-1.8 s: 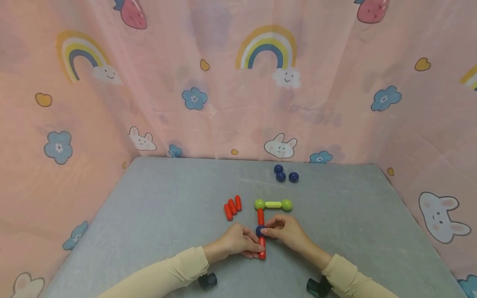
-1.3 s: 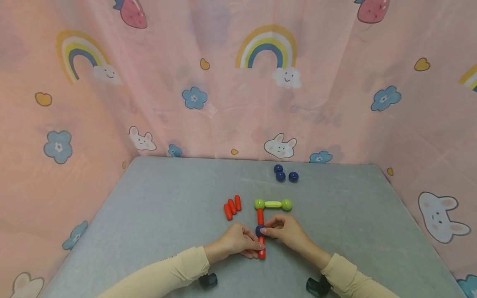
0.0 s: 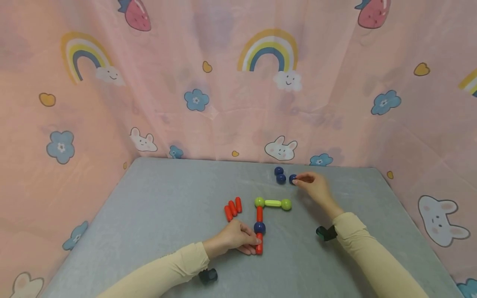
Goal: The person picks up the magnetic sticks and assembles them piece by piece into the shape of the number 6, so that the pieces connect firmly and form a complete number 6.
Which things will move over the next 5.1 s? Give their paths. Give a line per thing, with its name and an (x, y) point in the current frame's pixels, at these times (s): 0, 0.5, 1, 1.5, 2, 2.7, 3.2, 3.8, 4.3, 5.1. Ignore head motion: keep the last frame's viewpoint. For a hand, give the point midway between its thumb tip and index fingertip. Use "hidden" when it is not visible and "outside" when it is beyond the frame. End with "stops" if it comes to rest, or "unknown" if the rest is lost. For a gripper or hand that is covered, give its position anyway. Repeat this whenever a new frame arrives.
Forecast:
magnetic stick and ball assembly: (259, 228) (259, 226) (260, 225) (261, 224) (260, 222) (260, 220) stops
dark blue magnetic ball: (293, 179) (294, 179) (293, 179) (295, 179) (294, 192) (275, 234) (268, 246) (262, 249) stops
left hand: (266, 241) (266, 240) (267, 239) (266, 236) (267, 235) (267, 232) (268, 230) (268, 230) (268, 230) (264, 238)
right hand: (301, 179) (301, 176) (300, 176) (302, 176) (301, 189) (281, 231) (274, 243) (268, 246) (268, 245) (270, 242)

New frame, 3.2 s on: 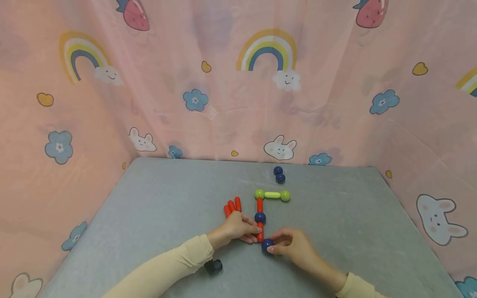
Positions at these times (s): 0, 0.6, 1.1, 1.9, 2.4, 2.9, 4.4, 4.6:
left hand: (267, 230) (267, 229) (267, 229) (263, 237) (265, 248) stops
right hand: (273, 243) (268, 246) (268, 245) (270, 242) (263, 207) (247, 198) (245, 207) (245, 207)

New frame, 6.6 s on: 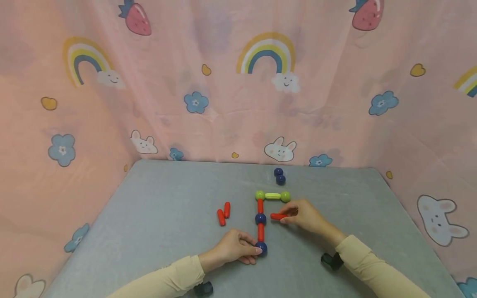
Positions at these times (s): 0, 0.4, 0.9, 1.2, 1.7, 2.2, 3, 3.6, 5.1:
right hand: (285, 217) (284, 219) (282, 219) (281, 220) (281, 218) (274, 206) (238, 200) (234, 207) (240, 205)

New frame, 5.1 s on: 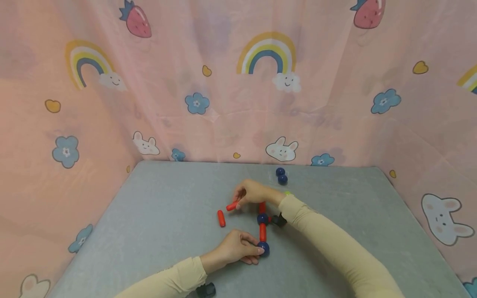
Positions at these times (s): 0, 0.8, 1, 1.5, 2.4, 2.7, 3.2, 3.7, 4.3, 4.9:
red magnetic stick: (233, 206) (269, 215) (276, 225) (281, 244) (278, 250) stops
left hand: (268, 248) (268, 248) (268, 248) (268, 248) (268, 248) (268, 248) (268, 248) (268, 240) (277, 218) (280, 219)
right hand: (242, 205) (277, 215) (283, 225) (288, 243) (286, 249) (286, 249) (286, 249) (286, 250) (287, 249) (299, 199)

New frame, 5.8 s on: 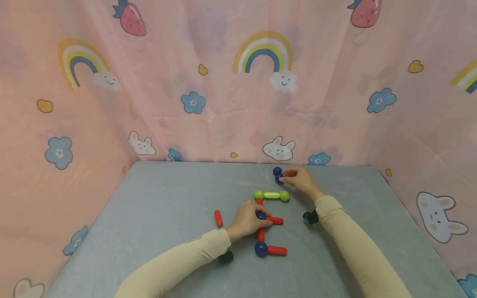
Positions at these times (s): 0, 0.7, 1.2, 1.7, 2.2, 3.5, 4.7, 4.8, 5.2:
dark blue magnetic ball: (279, 179) (280, 178) (288, 185) (294, 211) (290, 218) stops
left hand: (278, 219) (277, 218) (277, 218) (277, 219) (277, 219) (277, 219) (277, 245) stops
right hand: (287, 175) (287, 175) (295, 182) (299, 207) (296, 215) (295, 218) (295, 199) (296, 193) (291, 174)

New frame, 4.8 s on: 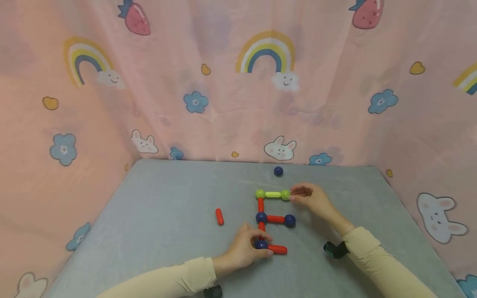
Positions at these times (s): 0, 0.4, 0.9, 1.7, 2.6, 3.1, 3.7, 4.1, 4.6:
dark blue magnetic ball: (278, 171) (278, 171) (278, 171) (282, 173) (296, 195) (301, 224) (297, 246) (294, 249) (294, 249)
right hand: (296, 192) (292, 174) (285, 169) (286, 171) (301, 192) (304, 221) (301, 244) stops

